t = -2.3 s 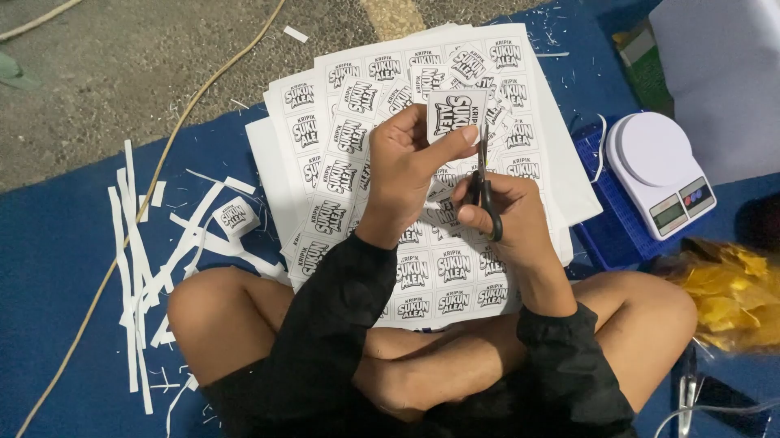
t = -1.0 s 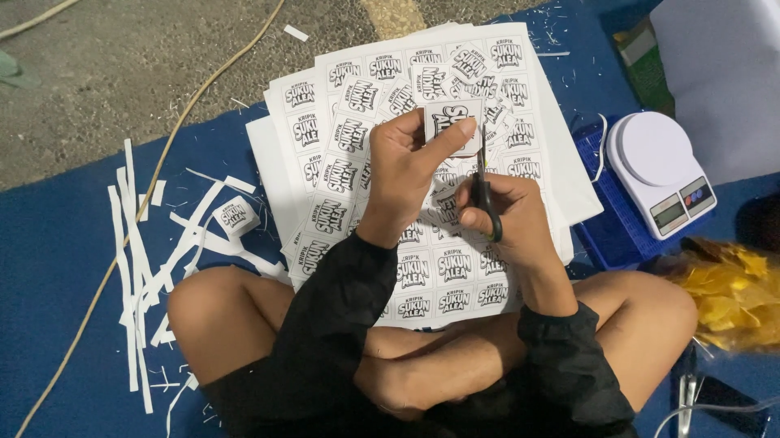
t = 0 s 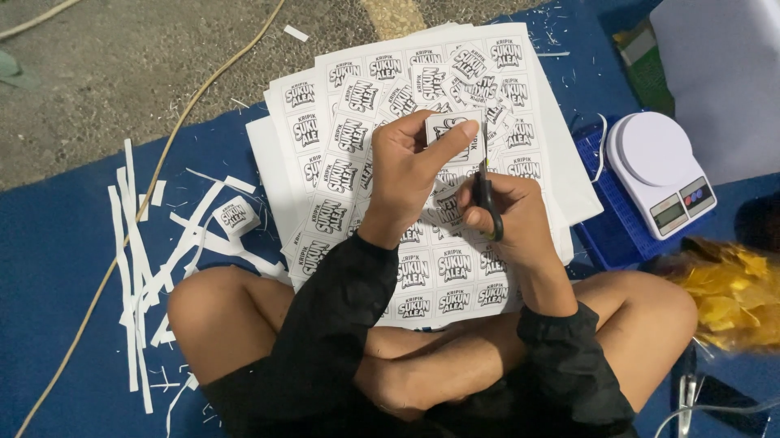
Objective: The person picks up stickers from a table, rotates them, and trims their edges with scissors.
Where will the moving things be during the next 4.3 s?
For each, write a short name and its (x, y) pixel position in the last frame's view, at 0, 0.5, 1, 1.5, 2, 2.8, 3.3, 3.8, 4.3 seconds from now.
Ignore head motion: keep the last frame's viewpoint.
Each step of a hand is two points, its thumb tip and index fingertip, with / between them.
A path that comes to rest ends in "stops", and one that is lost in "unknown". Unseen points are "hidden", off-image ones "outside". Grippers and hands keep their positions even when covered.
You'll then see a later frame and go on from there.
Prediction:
square printed logo sticker: (455, 137) (459, 146) (459, 152) (450, 143) (449, 135) (449, 140) (444, 135) (439, 126) (435, 123)
left hand: (464, 130)/(458, 140) (472, 138)/(463, 148) (483, 136)/(476, 138) (470, 125)/(471, 118) (467, 131)/(458, 102) (470, 135)/(459, 122) (468, 134)/(460, 131) (458, 116)/(458, 108) (455, 121)/(449, 117)
right hand: (453, 211)/(460, 203) (453, 212)/(461, 202) (458, 213)/(463, 203) (459, 202)/(464, 196) (450, 209)/(455, 198) (447, 211)/(454, 198) (449, 214)/(457, 200) (451, 209)/(454, 182) (441, 216)/(450, 185)

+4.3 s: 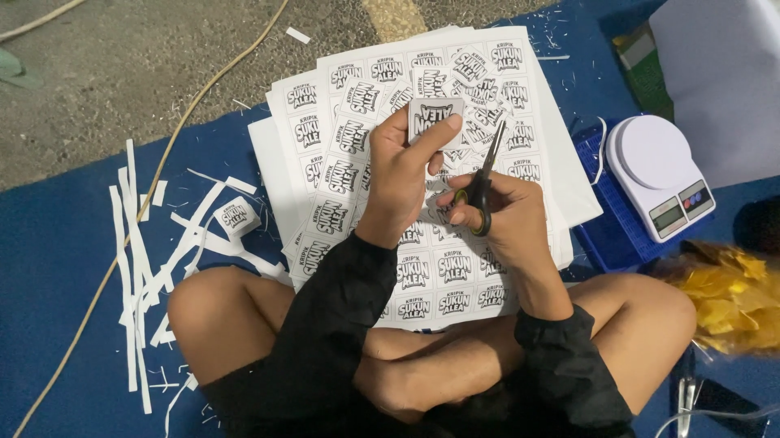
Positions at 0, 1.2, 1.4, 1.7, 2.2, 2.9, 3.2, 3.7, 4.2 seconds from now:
square printed logo sticker: (436, 124) (448, 123) (452, 131) (454, 132) (453, 131) (444, 109) (460, 116) (463, 124) (465, 126)
left hand: (456, 122)/(450, 119) (466, 126)/(459, 137) (469, 134)/(460, 144) (470, 139)/(466, 145) (468, 140)/(464, 143) (460, 124)/(453, 118) (468, 122)/(458, 141) (471, 132)/(461, 149) (471, 134)/(459, 153)
right hand: (441, 216)/(450, 185) (452, 213)/(451, 196) (451, 216)/(453, 197) (452, 215)/(456, 200) (450, 216)/(459, 208) (466, 204)/(454, 184) (461, 205)/(452, 183) (458, 207)/(453, 186) (456, 207)/(454, 192)

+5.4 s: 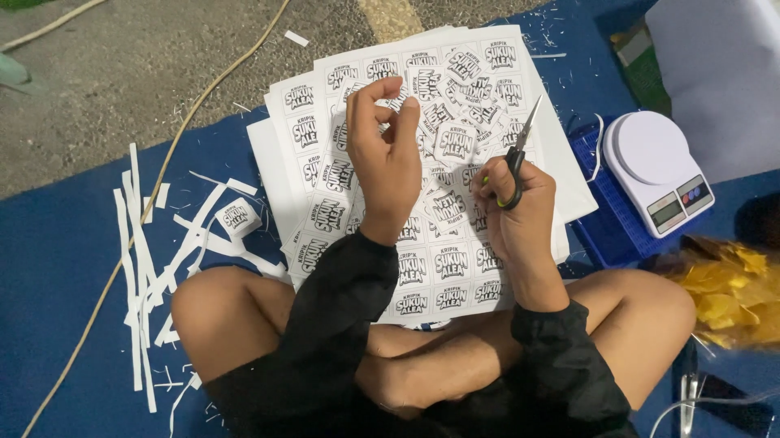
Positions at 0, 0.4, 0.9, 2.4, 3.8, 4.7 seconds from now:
black-handled scissors: (516, 156) (512, 157) (509, 158) (480, 168) (486, 166) (475, 171)
square printed logo sticker: hidden hidden (452, 175) (447, 113) (442, 121) (447, 127)
left hand: (409, 101)/(402, 86) (456, 232)/(432, 199) (437, 190)/(437, 168) (465, 109)/(458, 118) (462, 114)/(449, 109) (463, 120)/(447, 123)
right hand: (496, 161)/(482, 183) (490, 156)/(482, 182) (481, 156)/(477, 179) (453, 196)/(451, 174) (464, 185)/(451, 176) (440, 198)/(444, 184)

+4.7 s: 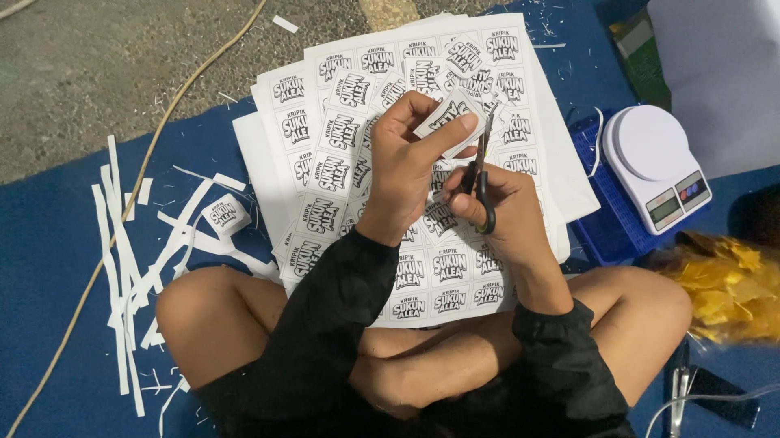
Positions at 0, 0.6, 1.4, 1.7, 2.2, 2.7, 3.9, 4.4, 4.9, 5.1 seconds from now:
square printed logo sticker: (451, 124) (441, 118) (451, 114) (451, 114) (450, 116) (452, 123) (456, 136) (456, 136) (440, 101) (434, 106)
left hand: (469, 117)/(450, 120) (466, 114)/(449, 113) (475, 119)/(460, 113) (477, 122)/(461, 113) (474, 122)/(459, 114) (475, 125)/(462, 118) (483, 129)/(471, 137) (477, 130)/(468, 134) (464, 119)/(455, 109) (458, 112)/(450, 112)
right hand: (442, 199)/(446, 184) (463, 187)/(463, 186) (449, 209)/(453, 193) (449, 209)/(455, 194) (438, 207)/(452, 200) (448, 209)/(455, 200) (453, 208)/(458, 195) (455, 204)/(461, 198) (453, 202)/(452, 195) (453, 205)/(452, 196)

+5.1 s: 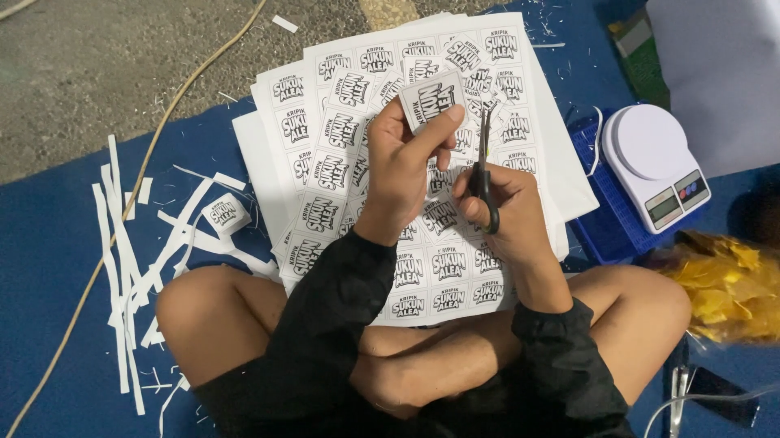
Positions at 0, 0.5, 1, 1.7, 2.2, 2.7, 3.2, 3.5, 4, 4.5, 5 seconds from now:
square printed logo sticker: (433, 105) (435, 107) (431, 115) (446, 124) (449, 128) (449, 127) (439, 104) (457, 103) (467, 113) stops
left hand: (457, 111)/(449, 111) (461, 112)/(454, 113) (456, 124)/(454, 120) (475, 130)/(463, 127) (475, 136)/(464, 137) (473, 136)/(461, 134) (462, 120)/(451, 106) (471, 121)/(460, 115) (480, 132)/(462, 130) stops

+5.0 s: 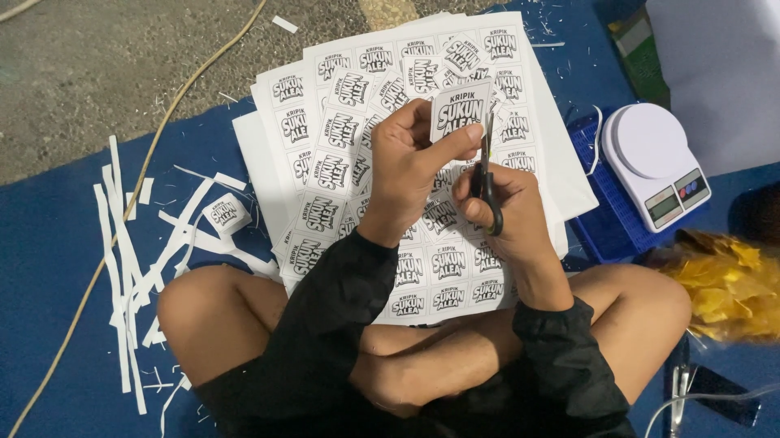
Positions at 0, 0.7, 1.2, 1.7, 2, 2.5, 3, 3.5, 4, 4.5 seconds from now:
square printed logo sticker: (461, 112) (449, 118) (455, 128) (451, 131) (450, 137) (454, 139) (457, 142) (443, 123) stops
left hand: (483, 131)/(464, 125) (475, 124)/(463, 118) (481, 137)/(468, 131) (469, 117)/(462, 120) (472, 123)/(464, 127) (473, 126)/(465, 132) (484, 131)/(476, 130) (466, 117)/(464, 100) (472, 126)/(460, 123) (473, 132)/(460, 126)

